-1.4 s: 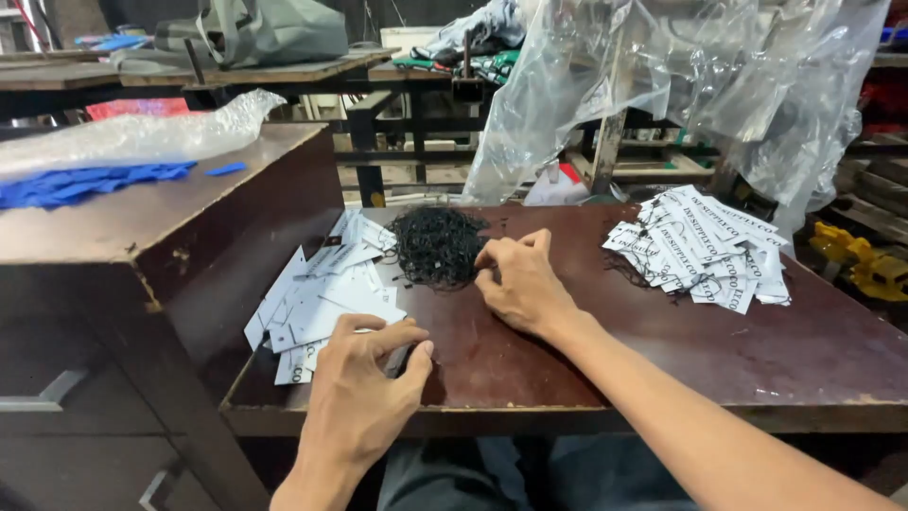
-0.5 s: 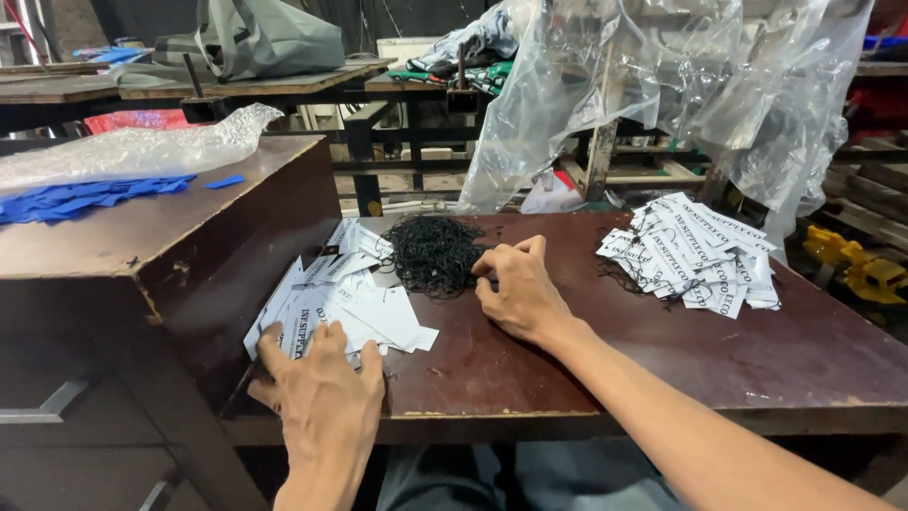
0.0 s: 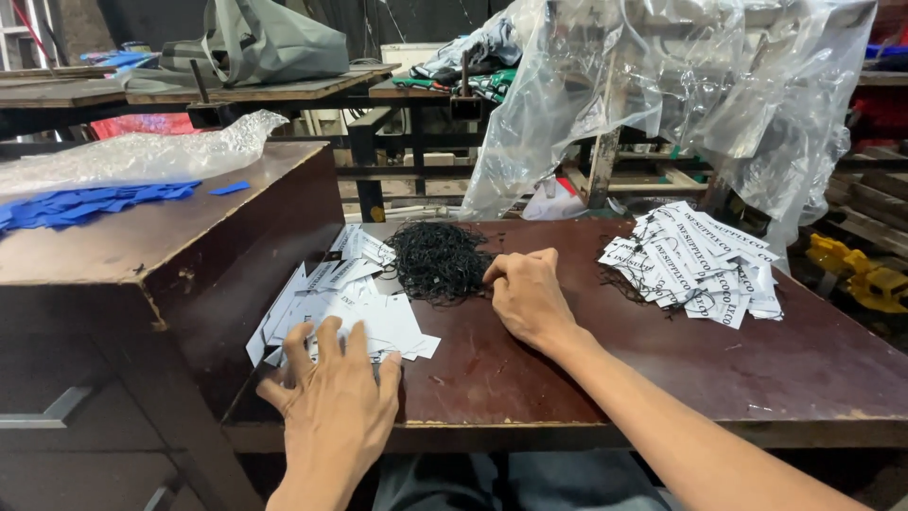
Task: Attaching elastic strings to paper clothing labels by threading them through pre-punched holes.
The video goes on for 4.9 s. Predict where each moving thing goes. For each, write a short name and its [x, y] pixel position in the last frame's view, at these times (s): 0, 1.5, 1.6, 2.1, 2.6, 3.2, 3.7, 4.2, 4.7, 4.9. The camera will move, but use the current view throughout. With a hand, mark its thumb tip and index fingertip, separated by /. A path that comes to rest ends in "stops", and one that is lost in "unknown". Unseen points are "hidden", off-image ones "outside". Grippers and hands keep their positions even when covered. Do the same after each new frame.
white INF.SUPPLY.CO paper label: hidden hidden hidden hidden hidden hidden hidden hidden [345, 311] [371, 291]
black elastic string: hidden [515, 317] [524, 309] [484, 302] [495, 313] [515, 309] [521, 291] [522, 332] stops
left hand: [392, 358]/[363, 340] [393, 354]/[366, 332] [392, 354]/[368, 335] [453, 320]/[482, 312] [487, 308]/[496, 314] [520, 346]/[536, 364] [499, 337]/[496, 348] [369, 337]/[354, 308] [354, 324]/[364, 318] [360, 289]/[369, 281]
right hand: [510, 278]/[486, 287] [516, 312]/[520, 316] [524, 308]/[526, 310] [489, 309]/[494, 302] [496, 307]/[499, 329] [511, 272]/[509, 278] [544, 240]/[538, 243] [534, 282]/[535, 276] [530, 293]/[524, 284] [532, 290]/[526, 284]

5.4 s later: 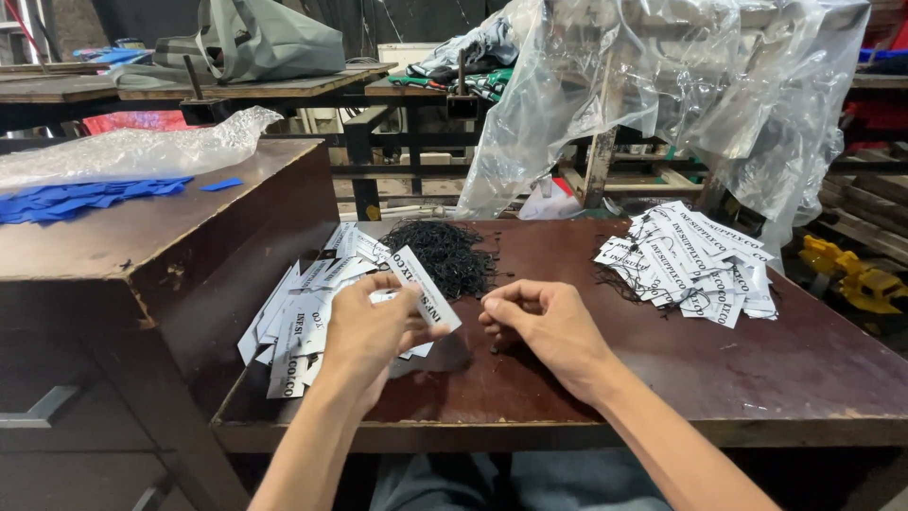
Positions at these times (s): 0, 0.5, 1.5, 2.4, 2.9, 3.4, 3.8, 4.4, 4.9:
white INF.SUPPLY.CO paper label: [424, 290] [452, 286] [444, 281] [454, 287] [450, 289] [463, 289] [462, 294] [476, 307] [492, 300]
black elastic string: [490, 324] [494, 320] [475, 325] [486, 327] [478, 328] [481, 314] [487, 308] [498, 278] [484, 325]
left hand: [415, 287]/[407, 285] [474, 299]/[453, 298] [472, 303]/[447, 293] [481, 310]/[457, 285] [474, 309]/[453, 291] [496, 312]/[492, 299] [491, 307]/[490, 300] [489, 327]/[481, 309] [475, 313]/[473, 297]
right hand: [485, 305]/[480, 303] [492, 302]/[479, 310] [467, 313]/[468, 327] [488, 311]/[486, 340] [478, 311]/[480, 322] [480, 299]/[478, 308] [484, 297]/[479, 310] [516, 279]/[512, 282] [518, 289]/[509, 283]

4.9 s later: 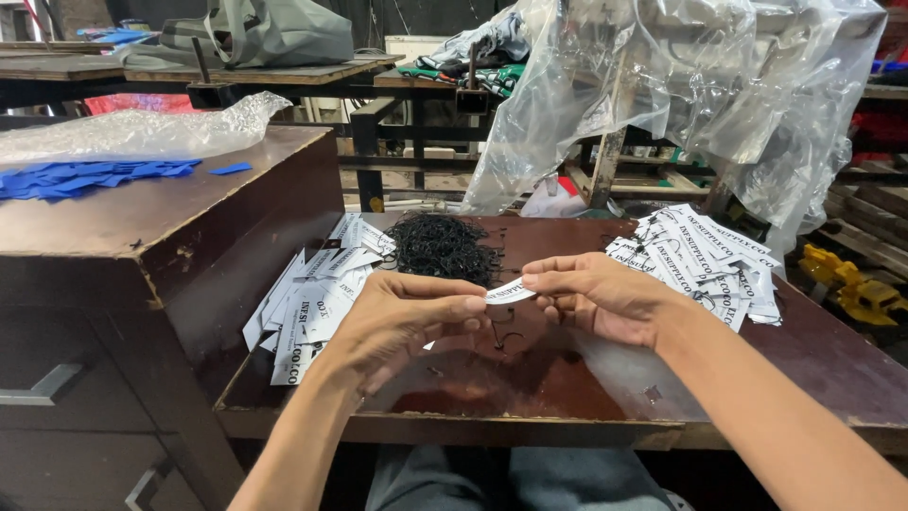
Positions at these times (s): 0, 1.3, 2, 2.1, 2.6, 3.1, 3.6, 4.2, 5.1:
white INF.SUPPLY.CO paper label: [509, 292] [562, 287] [633, 224] [645, 208] [707, 223] [697, 231] stops
black elastic string: [492, 319] [511, 296] hidden hidden hidden hidden hidden hidden hidden
left hand: [486, 307]/[484, 291] [375, 263]/[373, 254] [446, 278]/[447, 275] [456, 272]/[456, 269] [367, 297]/[374, 297] [369, 322]/[364, 312] [392, 337]/[383, 321] [372, 331]/[361, 319] [372, 333]/[362, 318]
right hand: [528, 284]/[518, 279] [596, 289]/[590, 279] [672, 231]/[669, 229] [681, 217]/[679, 212] [726, 230]/[741, 220] [690, 223]/[690, 221] [498, 285]/[496, 285] [466, 290]/[458, 287] [454, 299]/[454, 300]

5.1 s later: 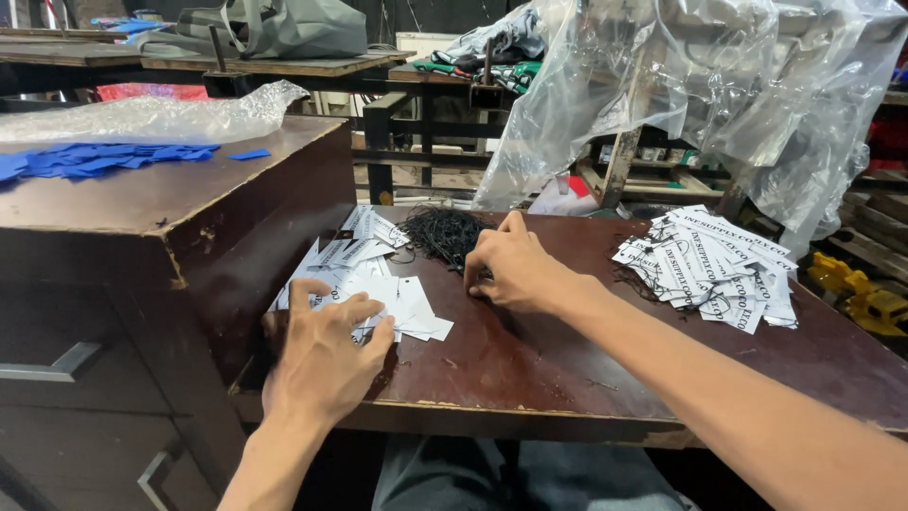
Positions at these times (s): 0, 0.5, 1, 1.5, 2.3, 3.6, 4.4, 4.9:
black elastic string: hidden [456, 284] [454, 279] [465, 271] [418, 246] [379, 227] [368, 255] [376, 256]
left hand: [389, 323]/[378, 308] [410, 301]/[406, 285] [467, 297]/[465, 259] [474, 281]/[471, 262] [390, 224]/[380, 207] [355, 200]/[347, 185] [339, 233]/[326, 213] [352, 204]/[328, 187]
right hand: [469, 292]/[468, 293] [459, 288]/[461, 292] [455, 280]/[457, 284] [461, 267]/[460, 268] [516, 288]/[513, 271] [464, 289]/[459, 270] [506, 246]/[506, 241] [493, 261]/[478, 263]

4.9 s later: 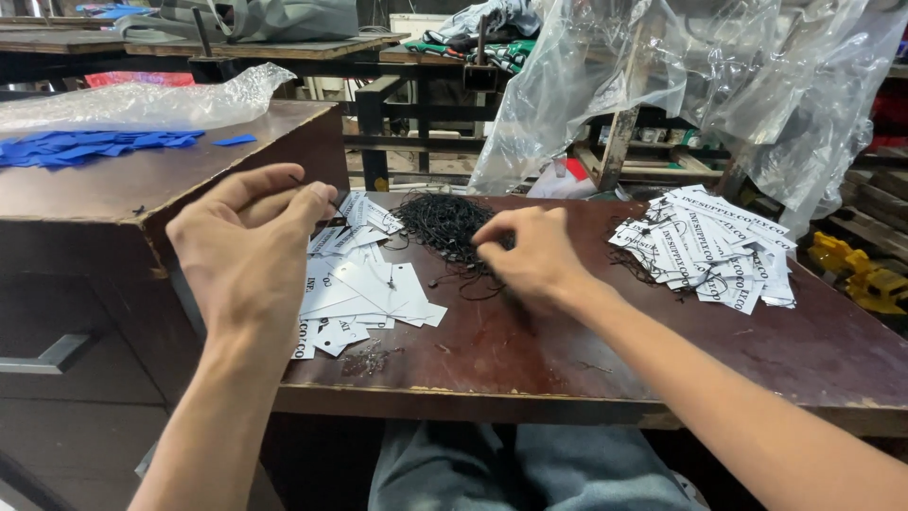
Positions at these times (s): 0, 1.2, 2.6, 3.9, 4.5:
white INF.SUPPLY.CO paper label: [387, 291] [390, 283] [453, 263] [518, 280] [509, 286]
black elastic string: [362, 241] [280, 213] [403, 283] [467, 294] [457, 285]
left hand: [334, 187]/[309, 171] [283, 151]/[275, 137] [420, 262]/[398, 248] [468, 281]/[470, 282] [463, 274]/[471, 281]
right hand: [486, 245]/[471, 247] [399, 279]/[414, 284] [466, 284]/[476, 273] [542, 303]/[538, 296] [547, 304]/[534, 304]

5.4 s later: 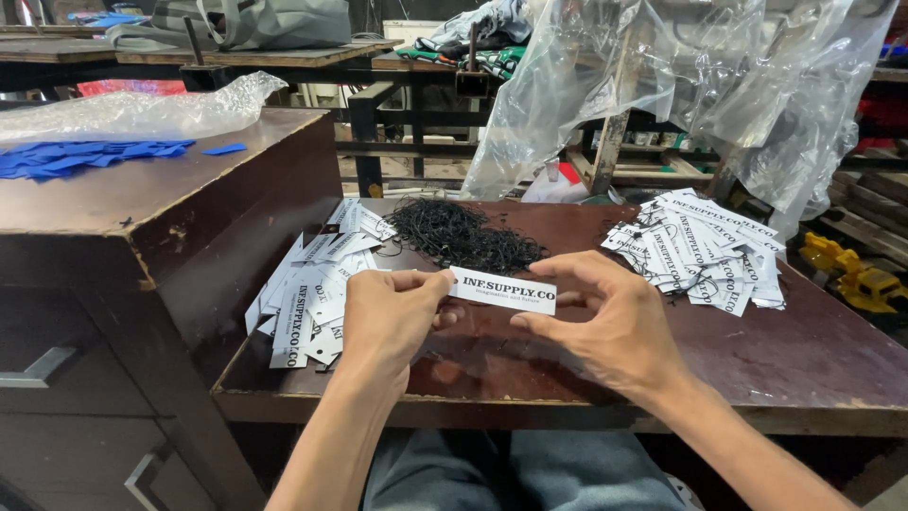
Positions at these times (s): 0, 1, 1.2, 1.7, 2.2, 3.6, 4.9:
white INF.SUPPLY.CO paper label: [502, 291] [561, 271] [575, 264] [604, 240] [714, 198] [704, 218] [704, 218]
black elastic string: [453, 284] [516, 268] [530, 263] hidden hidden hidden hidden
black elastic string: hidden [483, 297] [483, 297] [483, 297] [483, 297] [479, 297] [472, 210]
left hand: [446, 282]/[457, 284] [393, 247]/[398, 252] [384, 242]/[388, 249] [404, 253]/[411, 269] [395, 282]/[401, 293] [373, 295]/[377, 298] [509, 224]/[498, 189]
right hand: [518, 320]/[529, 273] [578, 298]/[585, 271] [591, 288]/[600, 262] [623, 265]/[630, 234] [713, 205]/[744, 207] [506, 292]/[514, 289] [474, 191]/[461, 188]

